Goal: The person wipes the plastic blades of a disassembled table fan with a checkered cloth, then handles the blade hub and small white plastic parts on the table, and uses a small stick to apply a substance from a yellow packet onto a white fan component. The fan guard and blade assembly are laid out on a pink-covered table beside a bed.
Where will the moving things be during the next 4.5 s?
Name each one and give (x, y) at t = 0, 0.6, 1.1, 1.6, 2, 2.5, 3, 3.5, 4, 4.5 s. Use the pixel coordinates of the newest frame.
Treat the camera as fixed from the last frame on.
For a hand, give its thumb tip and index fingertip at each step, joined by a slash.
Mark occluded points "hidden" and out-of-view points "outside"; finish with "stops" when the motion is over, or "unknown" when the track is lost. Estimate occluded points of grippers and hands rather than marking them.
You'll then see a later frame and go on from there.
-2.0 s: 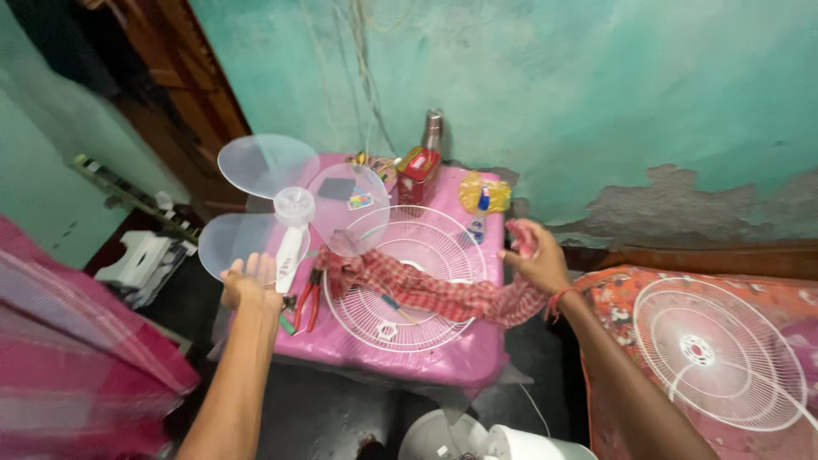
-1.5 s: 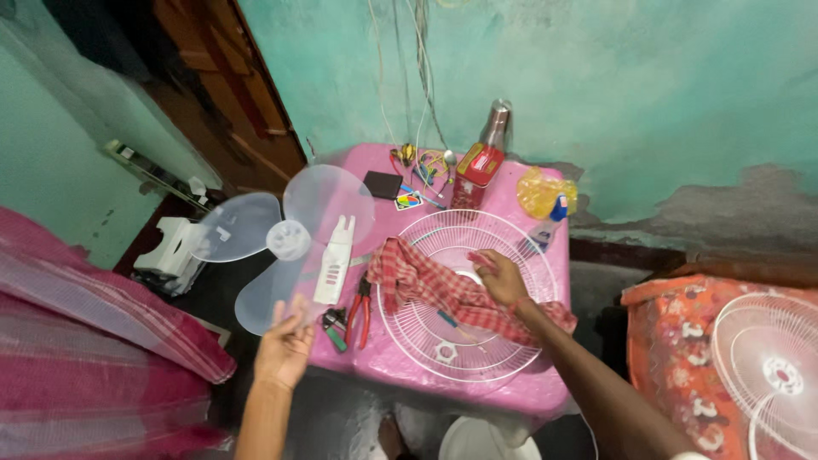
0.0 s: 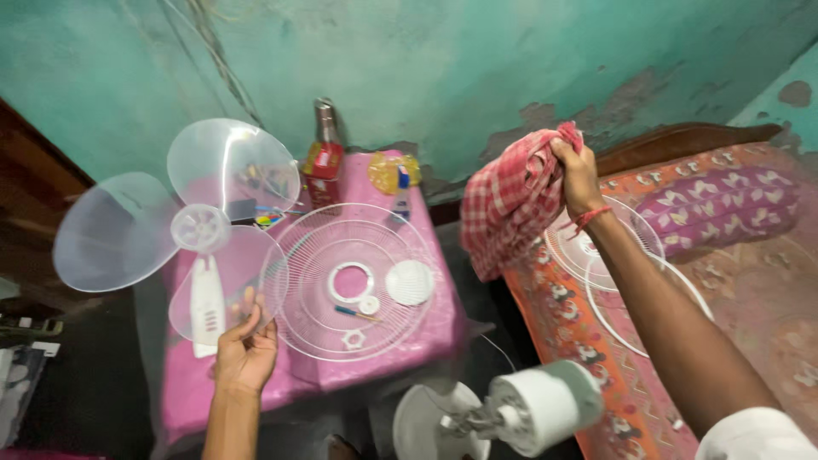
translucent three-blade fan propeller: (201, 229) (263, 216) (289, 224) (320, 236) (320, 236) (315, 228) (325, 220) (316, 230) (376, 218) (382, 249)
red checkered cloth: (511, 198) (592, 293) (544, 332) (545, 372) (548, 374) (533, 347) (546, 255) (559, 247) (584, 241) (584, 241)
left hand: (252, 314)/(236, 300) (296, 309)/(274, 294) (314, 312)/(295, 297) (339, 326)/(322, 311) (340, 328)/(323, 311) (334, 320)/(316, 303) (356, 310)/(332, 295) (366, 329)/(330, 316) (377, 337)/(355, 319) (289, 329)/(308, 317)
right hand: (557, 143)/(546, 146) (614, 271)/(608, 260) (613, 324)/(610, 333) (618, 441)/(604, 424) (607, 415)/(586, 394) (580, 345)/(573, 339) (620, 245)/(615, 241) (620, 216)/(623, 206) (545, 213)/(524, 187) (471, 225)/(454, 242)

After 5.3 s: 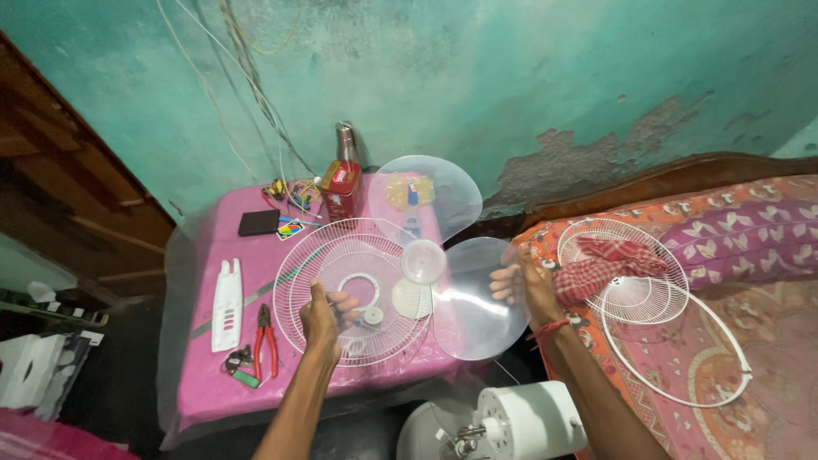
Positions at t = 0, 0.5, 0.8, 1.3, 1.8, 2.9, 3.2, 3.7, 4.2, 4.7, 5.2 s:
translucent three-blade fan propeller: (423, 261) (435, 260) (422, 253) (396, 240) (331, 237) (347, 282) (347, 296) stops
left hand: (311, 282)/(344, 296) (317, 277)/(350, 291) (303, 281)/(337, 293) (277, 263)/(312, 276) (226, 262)/(264, 274) (314, 317)/(312, 316) (307, 321)/(276, 308) (331, 310)/(319, 292) (489, 437)/(486, 413) (475, 426)/(475, 412) (447, 416)/(437, 433)
right hand: (527, 248)/(498, 278) (536, 247)/(509, 269) (523, 239)/(497, 266) (501, 231)/(472, 259) (429, 259)/(425, 257) (471, 316)/(473, 312) (495, 319)/(493, 313) (553, 309)/(546, 299) (551, 379)/(562, 366) (541, 378)/(555, 363) (602, 419)/(625, 413)

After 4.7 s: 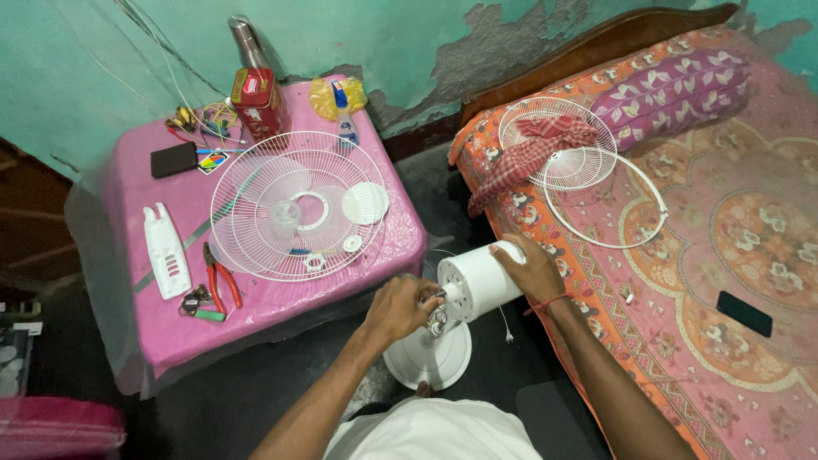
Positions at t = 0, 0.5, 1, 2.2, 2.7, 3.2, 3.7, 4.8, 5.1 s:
white star-shaped plastic lock nut: (314, 262) (314, 262) (314, 262) (314, 262) (314, 262) (314, 262) (323, 266) (353, 225) (364, 221)
small blue-handled screwdriver: (307, 252) (307, 252) (307, 252) (307, 252) (307, 252) (307, 252) (307, 252) (319, 252) (350, 265)
left hand: (440, 303)/(439, 292) (414, 302)/(409, 320) (354, 342)/(357, 337) (319, 359)/(317, 352) (261, 356)/(263, 350) (249, 342)/(250, 338) (245, 324)/(247, 319) (329, 275)/(328, 254) (337, 272)/(341, 272)
right hand: (494, 251)/(505, 237) (549, 272)/(568, 263) (456, 304)/(461, 287) (448, 303)/(454, 287) (438, 331)/(431, 332) (390, 247)/(390, 239) (348, 269)/(340, 256) (361, 231)/(366, 232) (376, 226)/(381, 228)

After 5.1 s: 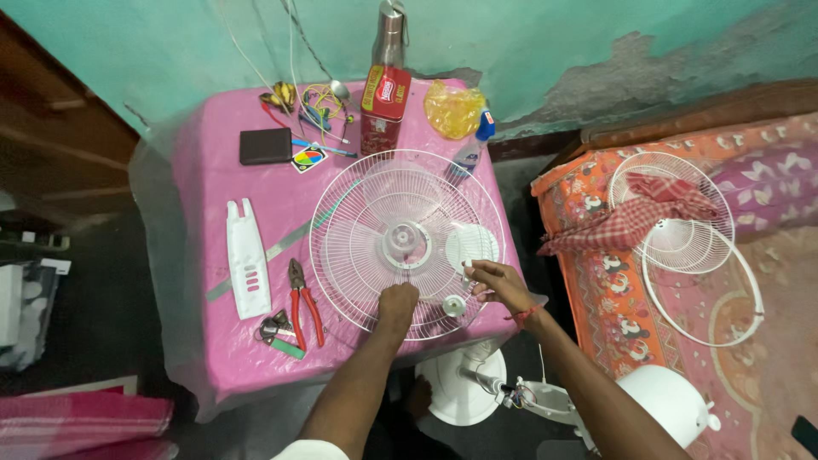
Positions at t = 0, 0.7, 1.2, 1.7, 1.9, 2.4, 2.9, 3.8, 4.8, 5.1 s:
white star-shaped plastic lock nut: (469, 272) (430, 254) (419, 218) (418, 190) (411, 183) (427, 191) (442, 202) (425, 192) (436, 172) (439, 168)
small blue-handled screwdriver: (426, 300) (415, 256) (415, 246) (491, 177) (495, 177) (501, 203) (496, 207) (500, 219) (514, 206) (520, 205)
left hand: (406, 299)/(410, 299) (412, 269)/(415, 269) (414, 223)/(424, 196) (380, 171)/(418, 151) (369, 161)/(413, 142) (384, 165)/(423, 142) (427, 189)/(431, 143) (385, 156)/(419, 134) (407, 151)/(421, 115) (412, 148)/(425, 108)
right hand: (471, 272)/(468, 267) (428, 260)/(426, 233) (445, 205)/(432, 216) (481, 181)/(468, 180) (503, 193)/(488, 154) (489, 206)/(479, 180) (491, 211)/(485, 195) (500, 224)/(491, 206) (509, 213)/(506, 194) (518, 211)/(514, 192)

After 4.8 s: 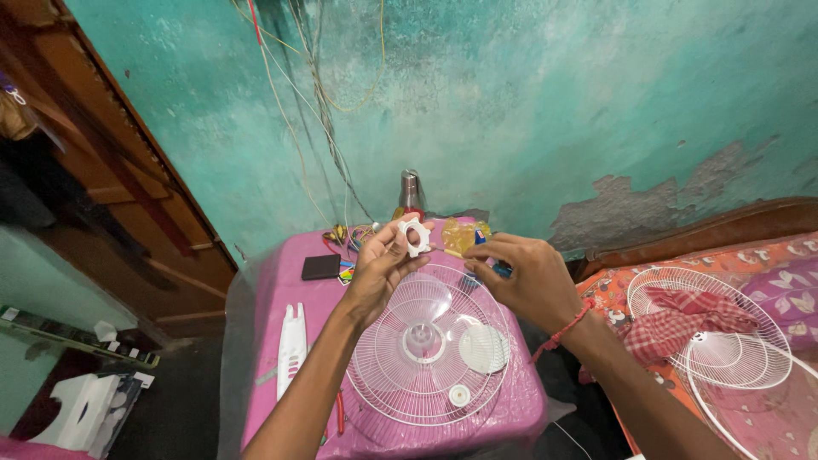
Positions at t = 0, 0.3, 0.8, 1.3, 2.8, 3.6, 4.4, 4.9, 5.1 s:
white star-shaped plastic lock nut: (414, 236) (416, 235) (422, 244) (413, 234) (425, 225) (436, 233) (428, 232) (426, 235) (430, 240)
small blue-handled screwdriver: (470, 259) (474, 258) (470, 258) (488, 247) (477, 246) (487, 241) (478, 245) (487, 247) (487, 234)
left hand: (402, 232)/(417, 217) (406, 231)/(419, 212) (426, 258)/(425, 224) (401, 231)/(415, 219) (422, 227)/(424, 210) (438, 241)/(435, 215) (435, 245)/(427, 213) (434, 251)/(429, 215) (434, 251)/(430, 221)
right hand: (469, 265)/(467, 254) (474, 263)/(472, 252) (473, 264)/(467, 256) (481, 256)/(484, 245) (480, 251)/(479, 242) (489, 246)/(484, 234) (486, 255)/(476, 240) (495, 240)/(487, 230) (490, 239)/(487, 230)

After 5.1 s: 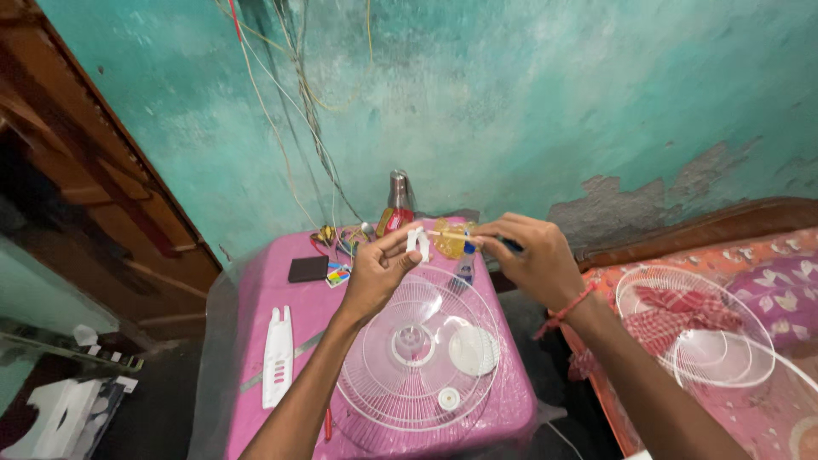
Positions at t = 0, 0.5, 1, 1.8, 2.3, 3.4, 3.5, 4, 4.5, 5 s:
white star-shaped plastic lock nut: (418, 244) (420, 249) (405, 241) (413, 243) (418, 248) (417, 242) (419, 243) (403, 231) (405, 236) (415, 242)
small blue-handled screwdriver: (476, 239) (470, 244) (478, 236) (469, 243) (464, 239) (468, 239) (466, 244) (477, 250) (475, 258) (465, 253)
left hand: (421, 256)/(418, 224) (428, 269)/(420, 230) (406, 248)/(403, 217) (414, 256)/(411, 220) (424, 266)/(419, 223) (422, 260)/(417, 219) (424, 261)/(419, 218) (403, 238)/(400, 210) (404, 243)/(401, 213) (419, 258)/(412, 219)
right hand: (478, 244)/(476, 234) (473, 251)/(472, 241) (475, 241)/(470, 229) (467, 250)/(461, 232) (471, 245)/(467, 235) (473, 245)/(469, 236) (476, 241)/(468, 233) (474, 255)/(474, 243) (471, 264)/(468, 252) (475, 266)/(463, 256)

